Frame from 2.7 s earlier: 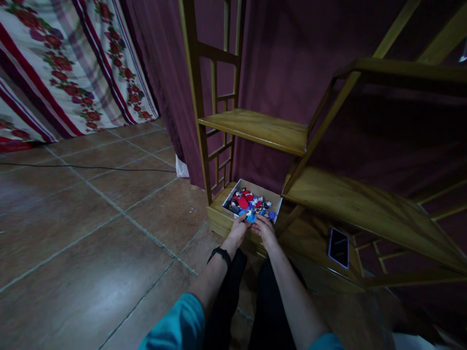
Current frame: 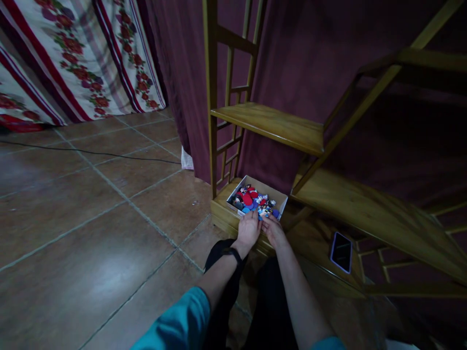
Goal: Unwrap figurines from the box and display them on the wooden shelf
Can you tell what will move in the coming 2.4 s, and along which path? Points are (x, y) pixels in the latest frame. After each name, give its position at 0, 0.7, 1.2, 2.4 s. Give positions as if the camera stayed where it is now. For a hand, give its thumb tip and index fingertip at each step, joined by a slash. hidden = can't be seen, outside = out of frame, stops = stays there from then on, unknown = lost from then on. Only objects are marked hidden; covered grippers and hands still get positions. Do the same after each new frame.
small figurine on blue base: (261, 216) (266, 214) (266, 216) (289, 234)
left hand: (261, 222)/(259, 212) (261, 224)/(265, 213) (261, 227)/(264, 216) (282, 241)/(280, 230)
right hand: (262, 217)/(264, 213) (267, 218)/(268, 214) (267, 219)/(269, 214) (289, 240)/(286, 231)

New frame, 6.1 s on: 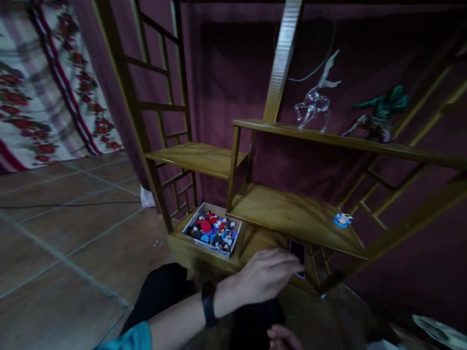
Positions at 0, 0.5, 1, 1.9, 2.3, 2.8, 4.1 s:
round light blue base: hidden (204, 240) (204, 240) (204, 240) (204, 240) (204, 240) (210, 224)
left hand: (290, 272)/(306, 264) (180, 226)/(180, 224) (184, 216)/(183, 212) (182, 212)/(181, 209) (182, 211)/(180, 208) (183, 210)/(182, 207) (202, 218)/(202, 215)

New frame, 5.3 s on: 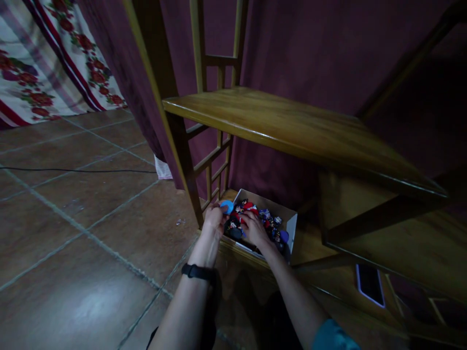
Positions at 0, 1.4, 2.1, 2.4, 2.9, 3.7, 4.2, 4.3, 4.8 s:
right hand: (245, 225)/(239, 217) (269, 232)/(271, 228) (262, 226)/(259, 218) (262, 226)/(260, 220) (266, 220)/(266, 218) (283, 229)/(277, 224) (268, 245)/(261, 237) (271, 242)/(264, 235) (283, 231)/(279, 227)

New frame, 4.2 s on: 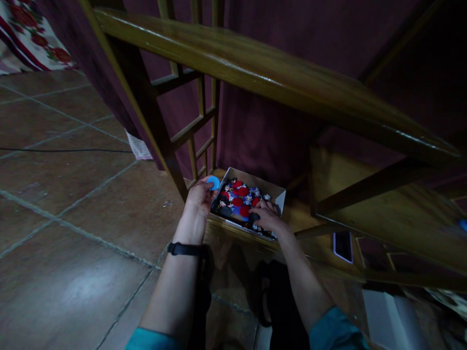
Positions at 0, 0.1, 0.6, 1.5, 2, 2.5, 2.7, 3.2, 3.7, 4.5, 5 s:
round light blue base: (212, 183) (213, 182) (213, 183) (223, 186) (233, 191) (240, 201) (246, 202) (250, 200) stops
left hand: (214, 185)/(213, 178) (215, 185)/(214, 178) (215, 185)/(213, 178) (225, 188)/(224, 182) (234, 193)/(233, 187) (241, 204)/(240, 197) (246, 204)/(246, 197) (250, 200)/(251, 196) (251, 197)/(249, 198) (251, 201)/(248, 199) (248, 199)/(246, 200)
right hand: (257, 221)/(250, 214) (260, 218)/(253, 212) (271, 207)/(267, 204) (258, 212)/(252, 208) (261, 215)/(254, 204) (265, 206)/(263, 196) (262, 204)/(260, 197) (260, 202)/(259, 194) (259, 201)/(260, 192) (257, 200)/(258, 192) (256, 202)/(255, 193)

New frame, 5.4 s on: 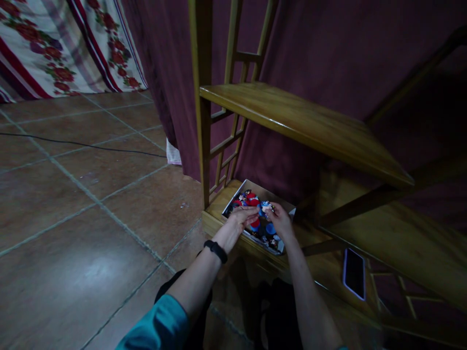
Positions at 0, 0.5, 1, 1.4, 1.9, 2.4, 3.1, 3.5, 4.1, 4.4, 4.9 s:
round light blue base: (262, 209) (261, 209) (260, 209) (262, 207) (260, 208) (260, 207) (260, 211) (261, 219) (259, 251) (259, 261) (257, 257)
small white and blue figurine: (268, 208) (267, 208) (266, 207) (268, 205) (266, 206) (265, 204) (262, 207) (263, 214) (261, 244) (261, 253) (258, 250)
left hand: (260, 209)/(258, 209) (260, 211)/(258, 210) (258, 210)/(257, 209) (259, 209)/(258, 207) (259, 210)/(258, 207) (259, 210)/(259, 206) (258, 210)/(256, 207) (258, 218)/(255, 214) (257, 249)/(255, 243) (260, 261)/(257, 255) (257, 258)/(253, 252)
right hand: (267, 210)/(267, 204) (267, 212)/(266, 203) (267, 211)/(265, 202) (267, 209)/(266, 201) (267, 209)/(265, 201) (266, 208)/(267, 198) (264, 209)/(262, 205) (266, 218)/(265, 210) (268, 253)/(265, 244) (266, 259)/(264, 250) (261, 254)/(260, 246)

